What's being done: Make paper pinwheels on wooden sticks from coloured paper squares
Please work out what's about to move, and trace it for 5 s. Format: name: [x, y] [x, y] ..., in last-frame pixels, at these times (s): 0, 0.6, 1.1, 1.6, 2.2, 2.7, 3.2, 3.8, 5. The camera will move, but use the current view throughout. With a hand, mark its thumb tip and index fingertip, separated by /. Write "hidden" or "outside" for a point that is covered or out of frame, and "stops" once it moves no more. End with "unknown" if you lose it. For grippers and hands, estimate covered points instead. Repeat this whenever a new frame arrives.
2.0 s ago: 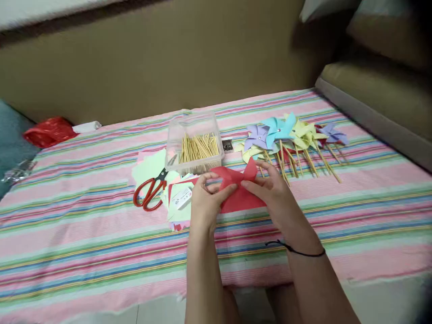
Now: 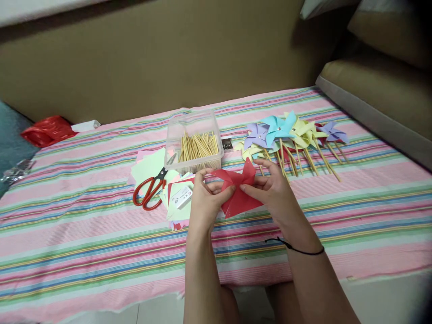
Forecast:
red paper pinwheel: [238, 188] [223, 178] [214, 175] [223, 172] [237, 171] [240, 172] [240, 172] [242, 177] [223, 174]
left hand: [240, 183]/[216, 172] [221, 173]/[205, 172] [209, 171]/[195, 175] [223, 172]/[199, 171] [238, 174]/[212, 168] [241, 176]/[217, 166] [241, 176]/[219, 167] [242, 179]/[220, 168] [223, 176]/[198, 170]
right hand: [240, 183]/[253, 161] [260, 167]/[262, 152] [236, 189]/[233, 167] [231, 186]/[233, 185] [241, 178]/[244, 180] [243, 179]/[246, 180] [243, 180]/[246, 181] [242, 181]/[267, 154] [252, 172]/[264, 158]

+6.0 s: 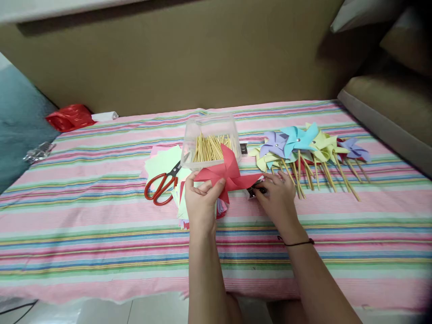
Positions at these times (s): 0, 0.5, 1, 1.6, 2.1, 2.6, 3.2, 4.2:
red paper pinwheel: [227, 175] [230, 177] [227, 176] [234, 178] [244, 181] [248, 181] [248, 182] [255, 184]
metal thumbtack: hidden hidden hidden [267, 184] [251, 188] [249, 189] [249, 189] hidden
left hand: [226, 177]/[204, 171] [228, 181]/[204, 174] [226, 180]/[202, 173] [233, 181]/[210, 175] [244, 186]/[221, 174] [249, 186]/[224, 173] [251, 188]/[226, 173] [252, 189]/[229, 173]
right hand: [256, 188]/[254, 189] [259, 187]/[252, 179] [280, 177]/[277, 182] [277, 181]/[279, 179] [253, 189]/[253, 190] [253, 187]/[251, 189] [253, 187]/[252, 189] [254, 190]/[279, 162]

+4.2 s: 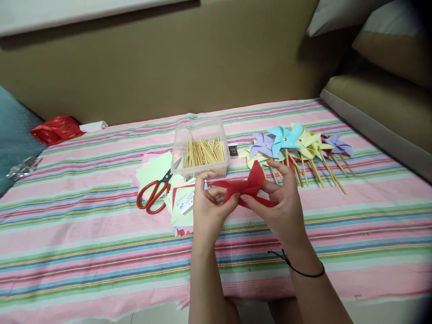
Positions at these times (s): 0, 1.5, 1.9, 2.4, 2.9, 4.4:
right hand: [243, 194]/[265, 164] [243, 195]/[260, 166] [245, 193]/[260, 169] [247, 188]/[262, 165] [248, 190]/[260, 166] [251, 186]/[260, 168]

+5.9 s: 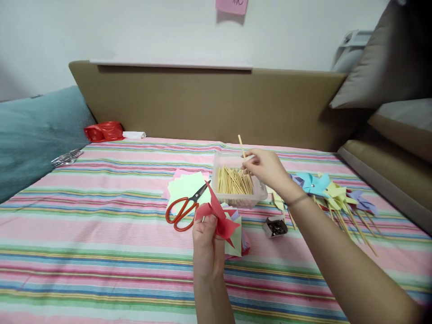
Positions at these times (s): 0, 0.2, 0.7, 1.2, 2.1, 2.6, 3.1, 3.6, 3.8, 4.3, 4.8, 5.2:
red paper pinwheel: [217, 217] [231, 216] [268, 221] [276, 224] [271, 231] [268, 230] [268, 230] [268, 233] [270, 232] [275, 206] [278, 204] [277, 207]
wooden stick: [244, 154] [271, 205] [284, 232] [290, 223] [291, 232] [288, 233] [289, 232] [292, 236] [293, 236] [295, 245] [295, 247] [289, 238]
left hand: [216, 214]/[213, 212] [228, 212]/[223, 207] [266, 214]/[250, 201] [278, 217]/[255, 201] [279, 220]/[257, 205] [277, 221]/[255, 212] [276, 223]/[253, 212] [278, 220]/[251, 208] [280, 221]/[253, 210] [269, 205]/[249, 196] [280, 209]/[257, 202] [279, 207]/[266, 203]
right hand: [246, 165]/[241, 161] [264, 199]/[258, 195] [285, 230]/[273, 224] [298, 230]/[286, 225] [302, 240]/[292, 233] [300, 240]/[290, 233] [302, 241]/[292, 231] [305, 246]/[299, 235] [305, 245]/[298, 234] [290, 234]/[282, 243] [290, 232]/[282, 243] [289, 234]/[278, 235]

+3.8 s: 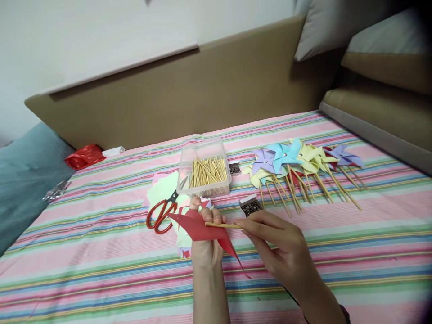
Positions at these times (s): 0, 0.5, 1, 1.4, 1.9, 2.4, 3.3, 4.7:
red paper pinwheel: [206, 229] [225, 195] [232, 191] [227, 196] [226, 213] [217, 229] [211, 197] [260, 150]
wooden stick: [232, 226] [247, 231] [251, 232] [246, 223] [247, 220] [240, 222] [242, 215] [275, 189]
metal thumbtack: hidden [225, 195] [231, 191] [226, 195] hidden hidden hidden [260, 150]
left hand: [209, 216]/[198, 208] [211, 199]/[201, 192] [229, 198]/[214, 194] [226, 197]/[220, 193] [225, 207]/[217, 199] [219, 213]/[216, 218] [207, 196]/[202, 196] [238, 200]/[226, 197]
right hand: [249, 230]/[230, 225] [241, 221]/[236, 231] [244, 218]/[241, 230] [243, 220]/[239, 222] [252, 223]/[240, 217] [252, 226]/[241, 221] [250, 223]/[245, 221] [276, 204]/[277, 201]

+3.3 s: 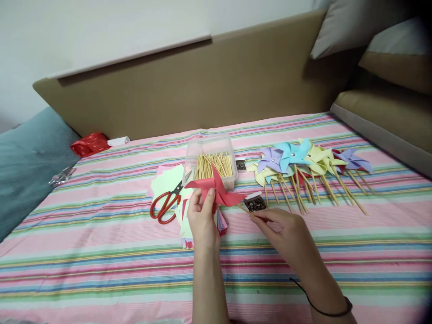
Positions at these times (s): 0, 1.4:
red paper pinwheel: [216, 191] [268, 147]
wooden stick: [246, 211] [281, 187]
left hand: [214, 189]/[208, 189] [244, 195]/[231, 191]
right hand: [253, 218]/[249, 216] [281, 201]/[281, 199]

